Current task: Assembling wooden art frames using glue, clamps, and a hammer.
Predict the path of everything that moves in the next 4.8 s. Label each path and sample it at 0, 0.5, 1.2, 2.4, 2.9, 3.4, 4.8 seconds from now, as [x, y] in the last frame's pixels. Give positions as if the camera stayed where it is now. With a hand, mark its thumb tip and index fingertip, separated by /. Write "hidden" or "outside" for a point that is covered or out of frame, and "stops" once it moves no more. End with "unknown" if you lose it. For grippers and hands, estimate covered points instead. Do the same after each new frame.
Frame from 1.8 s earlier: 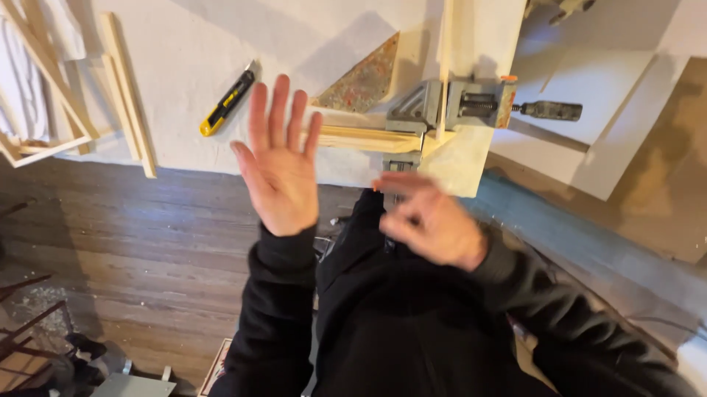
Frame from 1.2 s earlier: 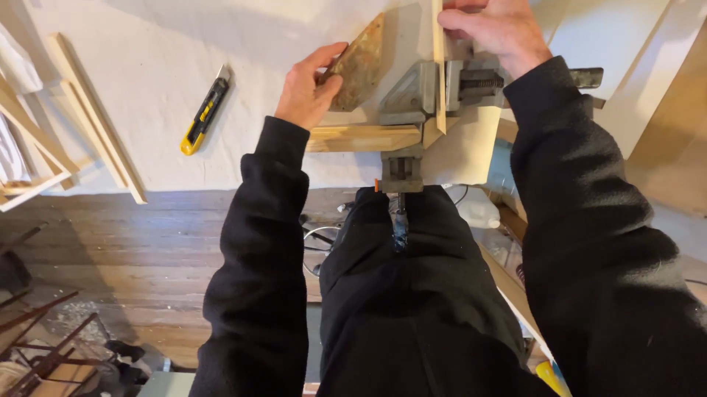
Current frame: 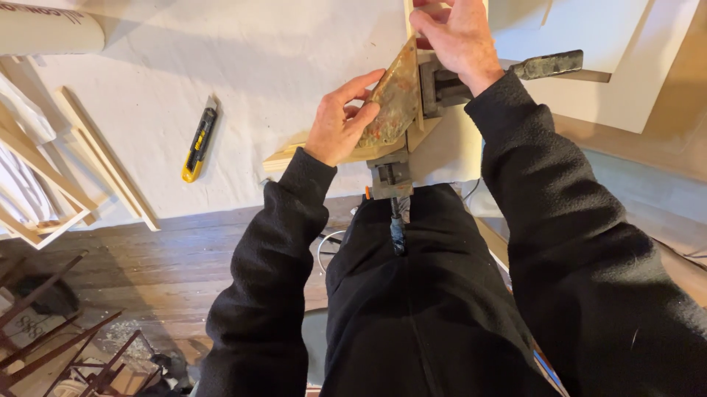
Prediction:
paint-stained triangular plate: [394, 105] [393, 97] [368, 117] [368, 123] [367, 119] [369, 98] [365, 97]
long wooden frame strip: [413, 39] [410, 40] [359, 63] stops
blue-stained clamp screw handle: [398, 235] [398, 235] [398, 235] [398, 235] [398, 235] [398, 235] [382, 236]
left hand: [375, 105]/[382, 71] [373, 102]/[377, 67] [301, 171]/[314, 145] [304, 169]/[319, 141] [325, 176]/[341, 158] [353, 167]/[372, 145] [364, 162]/[366, 149]
right hand: [414, 17]/outside [410, 12]/[414, 1] [400, 131]/[351, 87] [399, 129]/[356, 100] [394, 126]/[363, 99] [397, 124]/[383, 97] [391, 236]/[383, 222]

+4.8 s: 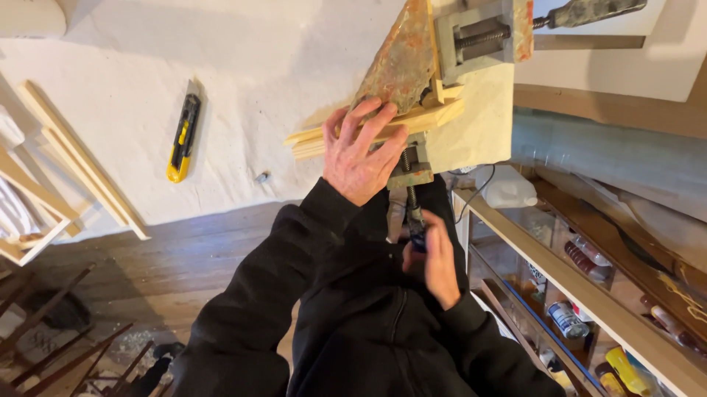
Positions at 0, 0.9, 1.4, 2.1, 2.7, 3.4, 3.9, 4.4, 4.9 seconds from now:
paint-stained triangular plate: [402, 66] [408, 62] [425, 43] [420, 51] [420, 53] [436, 42] stops
long wooden frame strip: [432, 22] [432, 22] outside outside outside outside stops
short wooden frame strip: [373, 127] [380, 126] [395, 123] [401, 117] [403, 117] [410, 104] stops
black clamp screw handle: [597, 9] [597, 9] [597, 9] hidden hidden outside outside outside outside
blue-stained clamp screw handle: [418, 232] [423, 222] [451, 205] stops
left hand: [399, 147]/[402, 131] [405, 142]/[408, 125] [447, 133]/[458, 82] [447, 127]/[460, 82] [451, 130]/[461, 82] [466, 113]/[471, 67] [471, 115]/[475, 66] [468, 116]/[472, 68] [466, 117]/[469, 73]
right hand: [429, 230]/[416, 216] [442, 221]/[432, 220] outside outside outside [608, 4]/outside outside [611, 7]/outside outside/[604, 7]

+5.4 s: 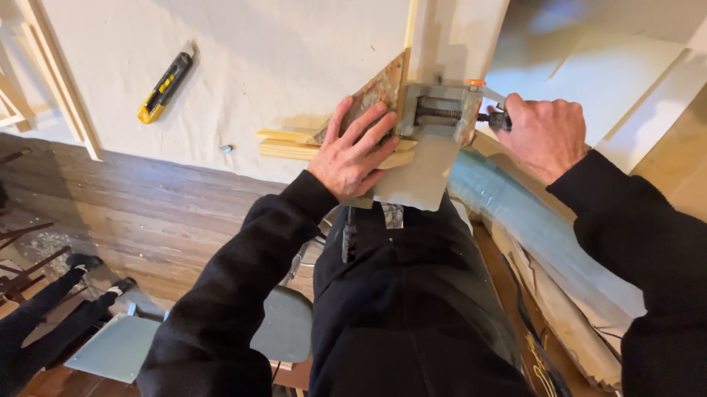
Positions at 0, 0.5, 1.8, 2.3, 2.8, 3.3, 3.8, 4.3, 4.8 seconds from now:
paint-stained triangular plate: [378, 95] [375, 87] [360, 74] [357, 68] [331, 112] stops
short wooden frame strip: [334, 149] [325, 148] [357, 149] [358, 142] [313, 144] [297, 146] [289, 148] stops
left hand: [380, 177]/[394, 141] [367, 174]/[386, 136] [342, 151]/[372, 124] [340, 150]/[369, 121] [247, 130]/[266, 118] [249, 133]/[263, 122] [251, 132]/[265, 122] [245, 136]/[263, 123] [242, 138]/[261, 124]
right hand: [499, 121]/[519, 119] [486, 129]/[511, 110] [349, 175]/[378, 161] [340, 170]/[368, 149] [342, 168]/[366, 147] [342, 170]/[350, 150] [337, 174]/[343, 155] [337, 180]/[343, 160] [339, 181]/[346, 165]

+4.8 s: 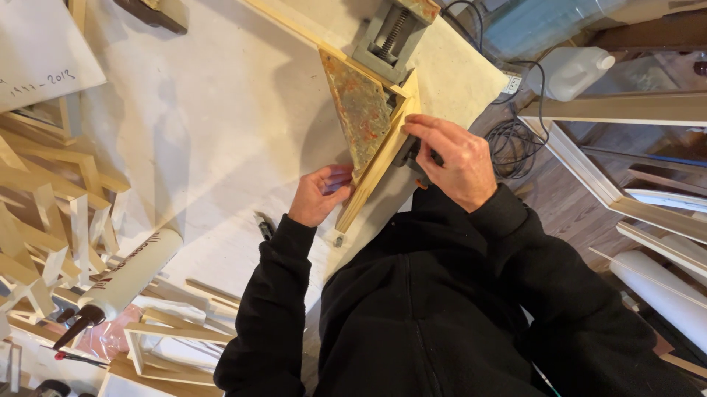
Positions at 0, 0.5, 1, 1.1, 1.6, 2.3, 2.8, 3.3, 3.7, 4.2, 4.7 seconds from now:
short wooden frame strip: [377, 167] [374, 166] [372, 164] [372, 164] [372, 163] [369, 161] [366, 160] [354, 159] [362, 162] [375, 153] [373, 145]
blue-stained clamp screw handle: hidden hidden hidden hidden hidden hidden hidden [491, 182] [478, 186] [482, 179] [454, 166]
left hand: [350, 189]/[352, 169] [347, 190]/[349, 169] [345, 187]/[346, 165] [345, 188]/[346, 165] [343, 190]/[344, 168] [339, 190]/[340, 170] [336, 187]/[336, 165] [326, 188]/[325, 164] [335, 190]/[335, 167] [346, 180]/[349, 157] [342, 168]/[348, 148]
right hand: [422, 140]/[410, 123] [400, 103]/[412, 94] [400, 100]/[411, 93] [400, 100]/[411, 94] [416, 91]/[411, 93] [413, 94]/[409, 94] [462, 86]/[455, 94] [465, 197]/[474, 165] [476, 181]/[465, 172] [483, 172]/[475, 177] [466, 174]/[468, 171]

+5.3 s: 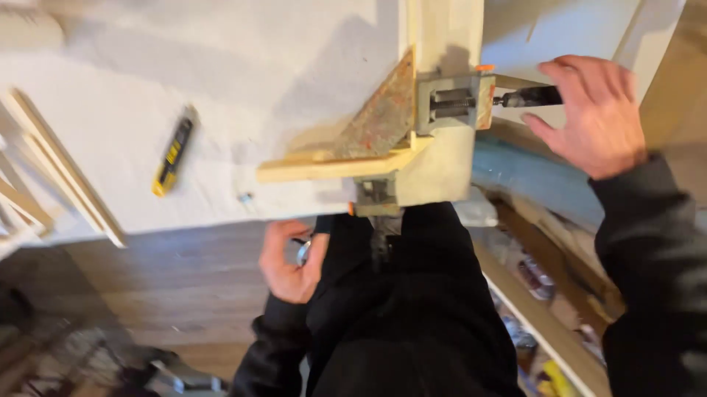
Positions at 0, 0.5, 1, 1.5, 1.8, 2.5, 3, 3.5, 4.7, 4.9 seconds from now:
black clamp screw handle: [535, 97] [518, 93] [505, 106] [292, 322] stops
blue-stained clamp screw handle: [381, 249] [397, 228] [406, 224] [397, 228] stops
small stack of metal V-nails: [245, 198] [245, 198] [245, 198] [251, 236] [262, 279] [251, 363] [239, 364] [230, 382] [236, 373] [240, 368]
left hand: [323, 230]/[309, 221] [411, 221]/[410, 237] [412, 214]/[408, 221] [273, 213]/[257, 206] [287, 251]/[281, 240] [287, 320]/[287, 306] [280, 328]/[278, 311] [270, 336]/[270, 319] [274, 332]/[274, 314] [277, 331]/[277, 313]
right hand: [531, 115]/[548, 72] [515, 100]/[526, 92] [514, 92]/[530, 81] [490, 119]/[493, 108] [338, 268]/[315, 257] [290, 314]/[286, 308] [289, 313]/[299, 308] [274, 334]/[259, 331] [278, 337]/[257, 336] [279, 331]/[263, 330]

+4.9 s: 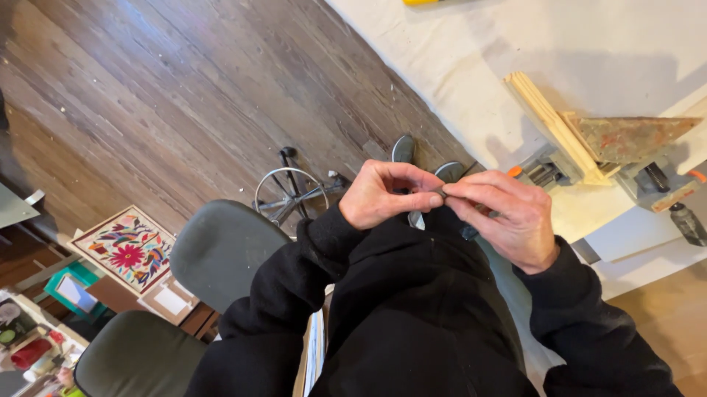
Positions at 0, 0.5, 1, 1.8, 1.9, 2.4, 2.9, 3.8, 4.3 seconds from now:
small stack of metal V-nails: [440, 193] [443, 193] [449, 199] [455, 202] [453, 197] [456, 200] [435, 93] [399, 86] [399, 86]
single metal V-nail: hidden hidden hidden hidden hidden hidden [519, 181] [588, 249] [582, 209]
left hand: [432, 201]/[439, 189] [436, 200]/[443, 194] [438, 201]/[446, 196] [442, 201]/[451, 197] [441, 202]/[450, 196] [446, 197]/[455, 194] [440, 101]/[439, 93] [510, 216]/[521, 205] [564, 217]/[571, 209]
right hand: [452, 204]/[452, 189] [453, 202]/[449, 186] [455, 203]/[453, 192] [462, 209]/[460, 193] [458, 206]/[456, 190] [461, 202]/[464, 189] [522, 190]/[527, 184] [593, 253]/[597, 248] [586, 221]/[591, 215]

